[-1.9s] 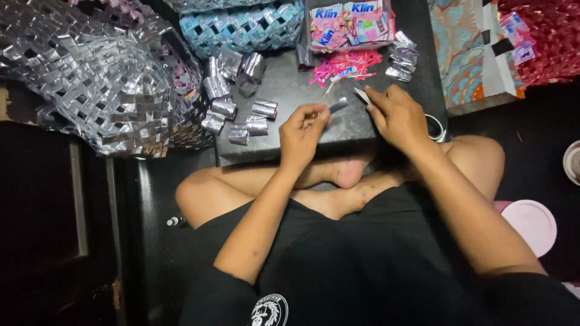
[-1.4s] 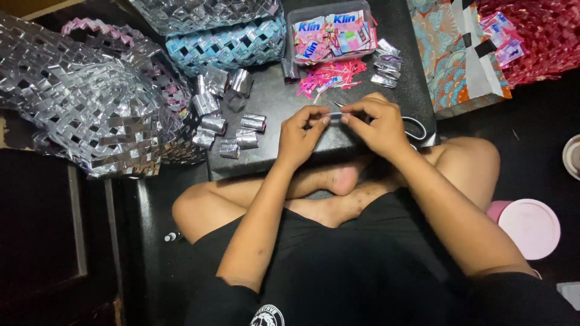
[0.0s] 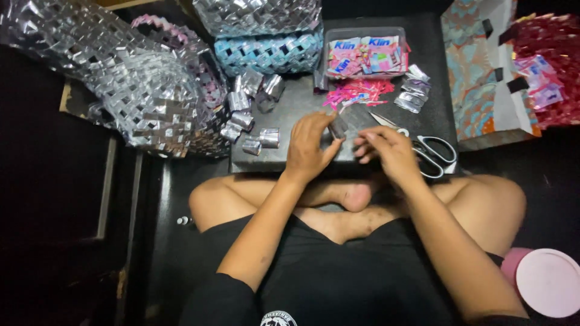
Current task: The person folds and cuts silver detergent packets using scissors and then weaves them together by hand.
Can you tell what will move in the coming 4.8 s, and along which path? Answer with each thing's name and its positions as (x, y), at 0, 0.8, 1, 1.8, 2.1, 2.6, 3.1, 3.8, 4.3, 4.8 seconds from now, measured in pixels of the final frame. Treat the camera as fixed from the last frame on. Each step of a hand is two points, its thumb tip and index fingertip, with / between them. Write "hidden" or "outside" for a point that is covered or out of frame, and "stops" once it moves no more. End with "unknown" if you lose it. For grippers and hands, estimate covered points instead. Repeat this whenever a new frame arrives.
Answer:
silver detergent packet: (337, 129) (347, 133) (347, 137) (335, 133) (340, 131) (343, 135) (339, 131) (340, 140) (342, 134) (346, 134)
left hand: (343, 138)/(334, 115) (350, 147)/(348, 134) (322, 133)/(318, 122) (319, 133)/(327, 126) (325, 135)/(329, 128) (332, 131)/(334, 132) (325, 128)/(327, 128) (325, 140)/(331, 128) (341, 138)/(339, 122) (341, 139)/(336, 132)
right hand: (370, 134)/(361, 133) (354, 126)/(356, 131) (360, 128)/(361, 131) (352, 136)/(355, 145) (349, 144)/(357, 121) (346, 145)/(347, 144) (352, 145)/(358, 127) (349, 145)/(360, 150) (347, 142)/(359, 127) (359, 133)/(364, 131)

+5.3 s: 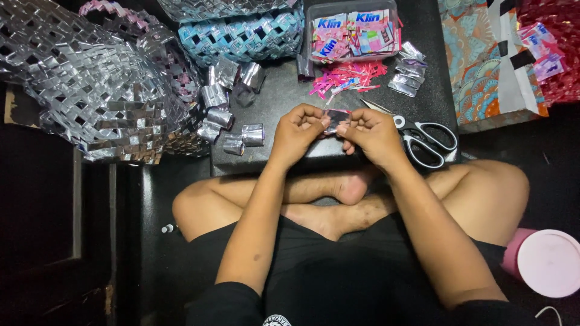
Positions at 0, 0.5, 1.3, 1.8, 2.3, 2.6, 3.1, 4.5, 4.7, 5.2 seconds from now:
right hand: (342, 129)/(345, 124) (347, 121)/(344, 111) (356, 116)/(351, 112) (349, 117)/(351, 107) (348, 117)/(349, 109) (351, 114)/(350, 111) (352, 113)/(351, 113) (349, 114)/(348, 114) (344, 110)/(344, 113) (346, 123)/(350, 117)

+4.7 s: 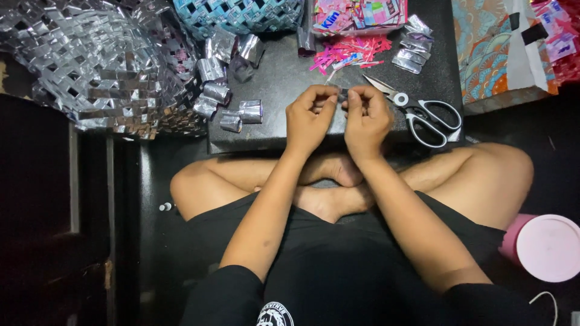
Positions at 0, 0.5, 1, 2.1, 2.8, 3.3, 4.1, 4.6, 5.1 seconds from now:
scissors with black and white handles: (411, 108) (411, 108) (411, 108) (411, 108) (413, 119) (404, 137) (383, 177) (406, 163) (381, 171)
silver detergent packet: (342, 98) (347, 103) (346, 102) (347, 107) (347, 108) (344, 103) (358, 147) (356, 155) (344, 148)
left hand: (335, 98)/(335, 94) (336, 100)/(338, 96) (340, 109)/(340, 92) (340, 107)/(343, 108) (335, 109)/(338, 107) (332, 111)/(333, 103) (354, 142)/(352, 158) (344, 158)/(340, 173) (358, 153)/(360, 148)
right hand: (351, 89)/(351, 92) (352, 102)/(358, 96) (359, 96)/(357, 104) (353, 104)/(356, 105) (384, 108)/(389, 100) (380, 125)/(396, 87) (366, 154)/(353, 135) (393, 142)/(376, 119) (365, 144)/(365, 144)

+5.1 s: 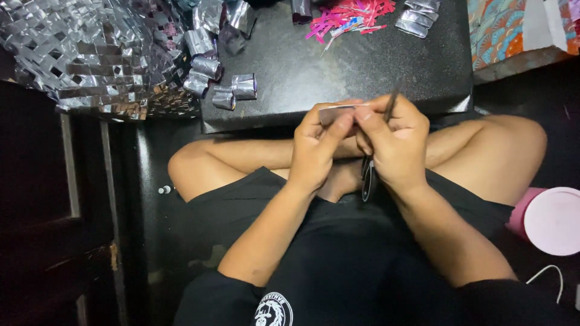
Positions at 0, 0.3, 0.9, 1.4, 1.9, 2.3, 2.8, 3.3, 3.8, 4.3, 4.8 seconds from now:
scissors with black and white handles: (379, 140) (389, 144) (377, 146) (463, 107) (411, 76) (416, 81) stops
silver detergent packet: (338, 115) (319, 103) (350, 118) (322, 119) (344, 121) (344, 120) (348, 119) (347, 115) (351, 116) (351, 118) (355, 125)
left hand: (352, 120)/(355, 115) (325, 112)/(319, 109) (349, 132)/(329, 120) (314, 134)/(319, 144) (331, 128)/(337, 141) (339, 124)/(334, 144) (358, 135)/(347, 102) (347, 121)/(344, 109) (348, 123)/(343, 109) (355, 128)/(352, 112) (355, 132)/(357, 117)
right hand: (362, 110)/(362, 111) (377, 119)/(355, 98) (362, 126)/(365, 154) (490, 54)/(462, 30) (382, 63)/(384, 34) (357, 124)/(357, 111) (364, 113)/(362, 111) (365, 114)/(366, 104) (367, 113)/(365, 111) (363, 116)/(358, 114) (367, 127)/(363, 128)

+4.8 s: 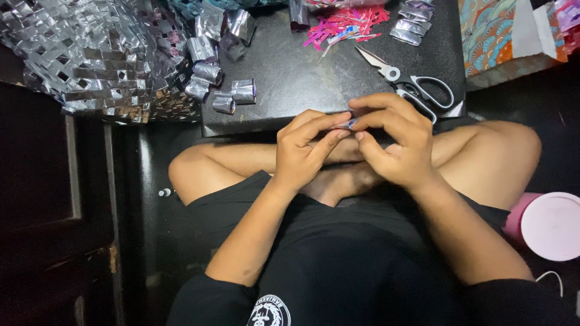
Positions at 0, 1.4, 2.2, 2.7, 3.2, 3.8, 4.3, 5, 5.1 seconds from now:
silver detergent packet: (346, 124) (343, 167) (340, 186) (348, 180) (353, 173) (351, 161) (334, 151) (330, 146) (324, 143)
left hand: (346, 131)/(348, 116) (331, 174)/(335, 167) (316, 194)/(318, 191) (322, 198)/(334, 186) (336, 209)/(345, 192) (355, 178)/(341, 154) (315, 152)/(321, 161) (318, 147)/(310, 166) (310, 148)/(304, 148)
right hand: (358, 126)/(354, 128) (353, 171)/(357, 169) (357, 198)/(356, 189) (351, 191)/(362, 178) (358, 168)/(353, 139) (363, 148)/(371, 160) (338, 149)/(355, 166) (336, 146)/(351, 160) (332, 140)/(347, 163)

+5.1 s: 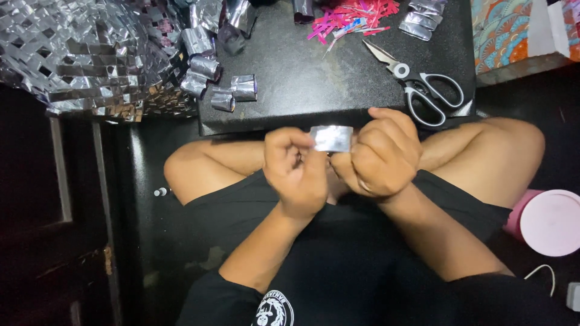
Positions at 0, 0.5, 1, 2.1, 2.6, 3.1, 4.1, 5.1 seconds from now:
silver detergent packet: (331, 139) (352, 143) (348, 129) (354, 190) (360, 174) (366, 182) (368, 195) (364, 157)
left hand: (315, 143)/(310, 143) (341, 143)/(347, 137) (349, 137)/(348, 132) (355, 203)/(342, 188) (359, 189)/(362, 171) (359, 198)/(346, 182) (354, 210)/(349, 204) (349, 161)/(348, 155)
right hand: (341, 136)/(355, 159) (356, 134)/(376, 155) (364, 137)/(362, 122) (362, 202)/(366, 190) (374, 177)/(376, 169) (375, 188)/(384, 179) (383, 202)/(392, 197) (369, 164)/(360, 137)

